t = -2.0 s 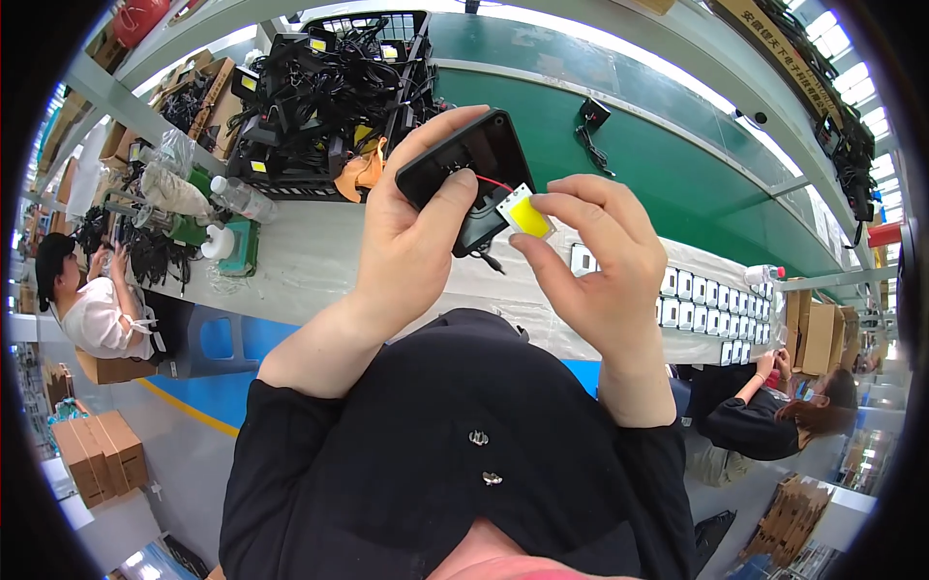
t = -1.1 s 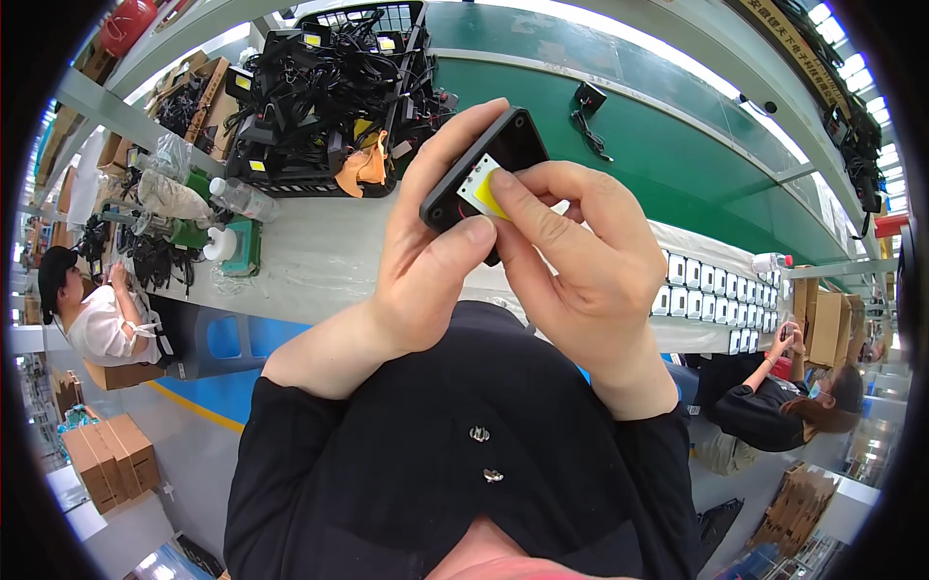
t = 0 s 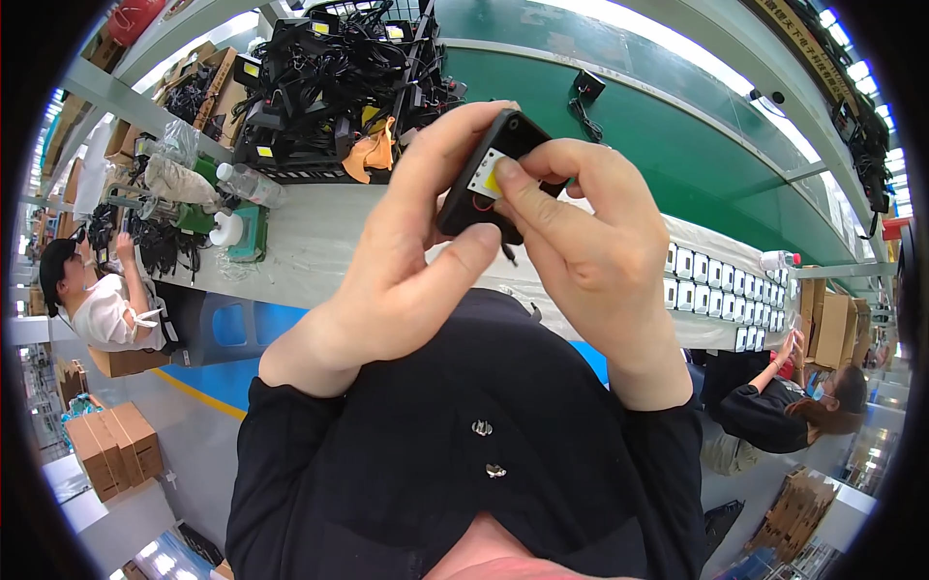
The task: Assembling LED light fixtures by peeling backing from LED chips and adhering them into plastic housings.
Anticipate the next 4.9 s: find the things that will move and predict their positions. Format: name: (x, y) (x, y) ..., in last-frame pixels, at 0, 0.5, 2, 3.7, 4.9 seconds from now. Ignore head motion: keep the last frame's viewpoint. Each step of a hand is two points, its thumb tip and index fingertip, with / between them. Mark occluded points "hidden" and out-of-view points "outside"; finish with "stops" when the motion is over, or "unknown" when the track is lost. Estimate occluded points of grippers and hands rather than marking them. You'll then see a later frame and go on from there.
black LED lamp housing with cord: (499, 174) (538, 183) (231, 89) hidden hidden
black LED lamp housing with cord: hidden hidden hidden (484, 158) (484, 185)
left hand: (493, 228)/(486, 100) (492, 184)/(488, 100) (240, 74)/(226, 77) (444, 144)/(477, 131) (468, 200)/(478, 153)
right hand: (520, 199)/(504, 164) (532, 197)/(534, 122) (441, 135)/(439, 125) (574, 193)/(570, 180) (533, 224)/(514, 191)

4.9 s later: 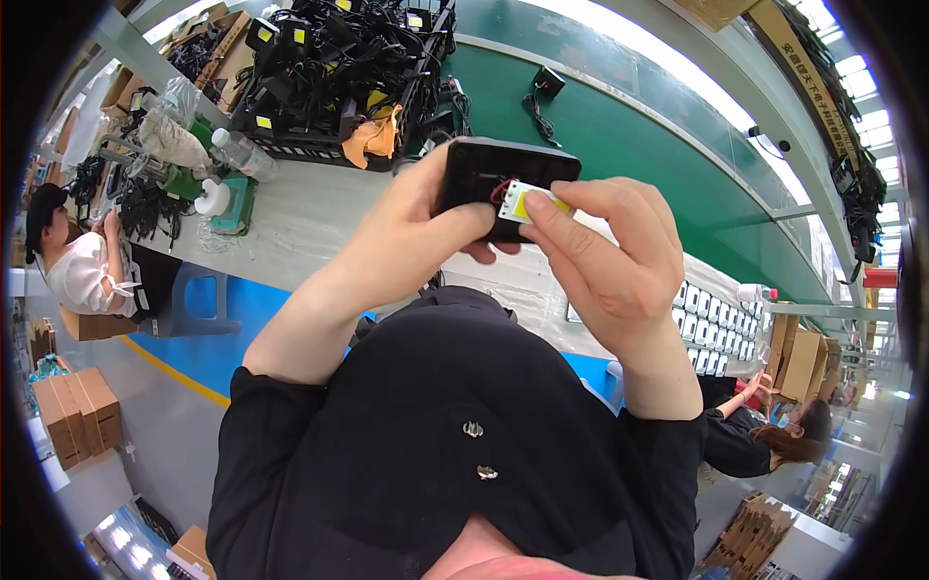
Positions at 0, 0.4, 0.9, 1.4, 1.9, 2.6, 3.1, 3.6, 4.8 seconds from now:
black LED lamp housing with cord: (508, 190) (529, 212) (528, 209) (515, 209) (524, 195) hidden hidden hidden hidden
black LED lamp housing with cord: hidden hidden hidden hidden hidden (417, 265) (447, 229) (506, 172) (542, 214)
left hand: (490, 203)/(504, 157) (499, 259)/(531, 187) (499, 256)/(529, 191) (500, 228)/(514, 185) (498, 199)/(509, 154) outside (377, 124)/(380, 114) (478, 172)/(489, 151) (547, 213)/(537, 156)
right hand: (549, 235)/(542, 201) (537, 250)/(526, 211) (545, 238)/(517, 206) (545, 249)/(517, 209) (515, 196)/(515, 157) (427, 241)/(436, 207) (455, 222)/(461, 231) (516, 224)/(528, 199) (593, 286)/(592, 261)

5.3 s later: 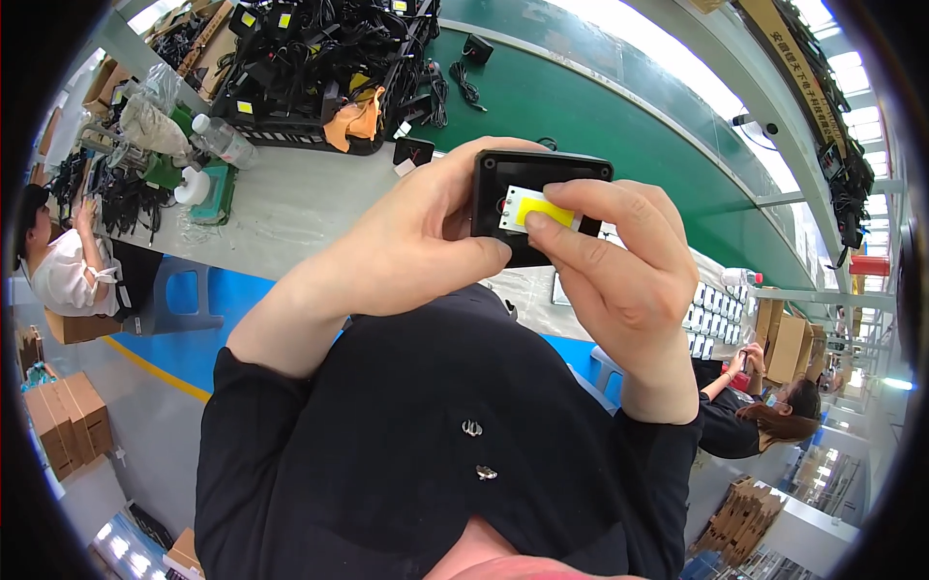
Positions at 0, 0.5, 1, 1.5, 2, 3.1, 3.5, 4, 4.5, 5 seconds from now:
black LED lamp housing with cord: (537, 206) (533, 220) (549, 240) (553, 238) (576, 216) outside hidden hidden hidden hidden
black LED lamp housing with cord: (414, 151) (414, 151) (414, 151) (414, 151) (414, 151) (414, 151) (418, 159) (381, 172) (344, 187) (379, 191)
left hand: (506, 257)/(539, 152) (492, 272)/(539, 169) (500, 287)/(548, 170) (522, 246)/(543, 159) (520, 222)/(540, 151) outside outside (401, 123)/(398, 106) (360, 188)/(356, 188) (348, 125)/(350, 130)
right hand: (557, 245)/(545, 222) (556, 257)/(534, 230) (564, 274)/(549, 245) (574, 266)/(552, 244) (552, 218)/(558, 179) (433, 162)/(445, 137) (440, 165)/(438, 163) (485, 144)/(474, 136) (414, 182)/(410, 160) (439, 155)/(437, 154)

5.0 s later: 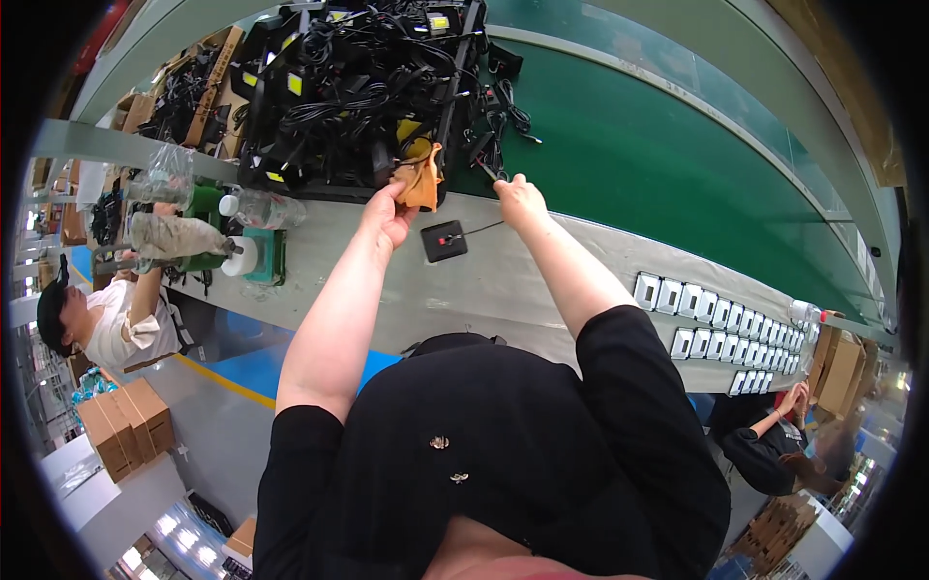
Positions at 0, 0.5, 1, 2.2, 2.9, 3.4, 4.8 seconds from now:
black LED lamp housing with cord: (444, 241) (510, 239) (555, 255) (620, 352) (638, 406) (643, 415) (607, 362)
left hand: (400, 177)/(402, 178) (426, 248)/(426, 249) (503, 225)/(520, 206) (614, 359)/(615, 307) (613, 440)/(656, 364) (611, 449)/(664, 385) (585, 395)/(610, 352)
right hand: (506, 196)/(504, 193) (549, 245)/(552, 222) (570, 245)/(552, 244) (622, 400)/(632, 389) (647, 425)/(659, 430) (646, 435)/(651, 445) (605, 375)/(593, 337)

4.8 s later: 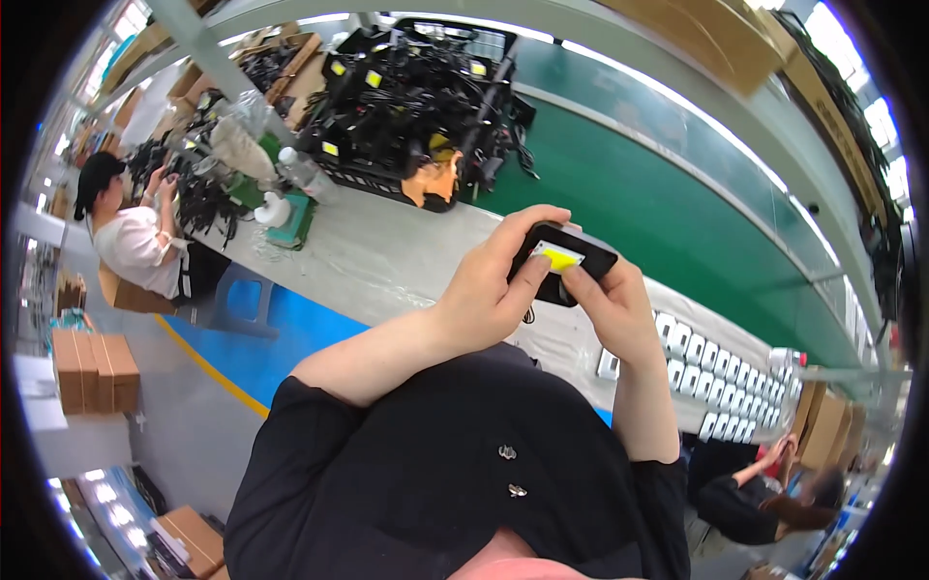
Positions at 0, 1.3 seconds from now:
black LED lamp housing with cord: (562, 262) (437, 131)
left hand: (540, 264)/(554, 211) (396, 254)/(403, 246)
right hand: (559, 268)/(550, 242) (527, 180)/(527, 178)

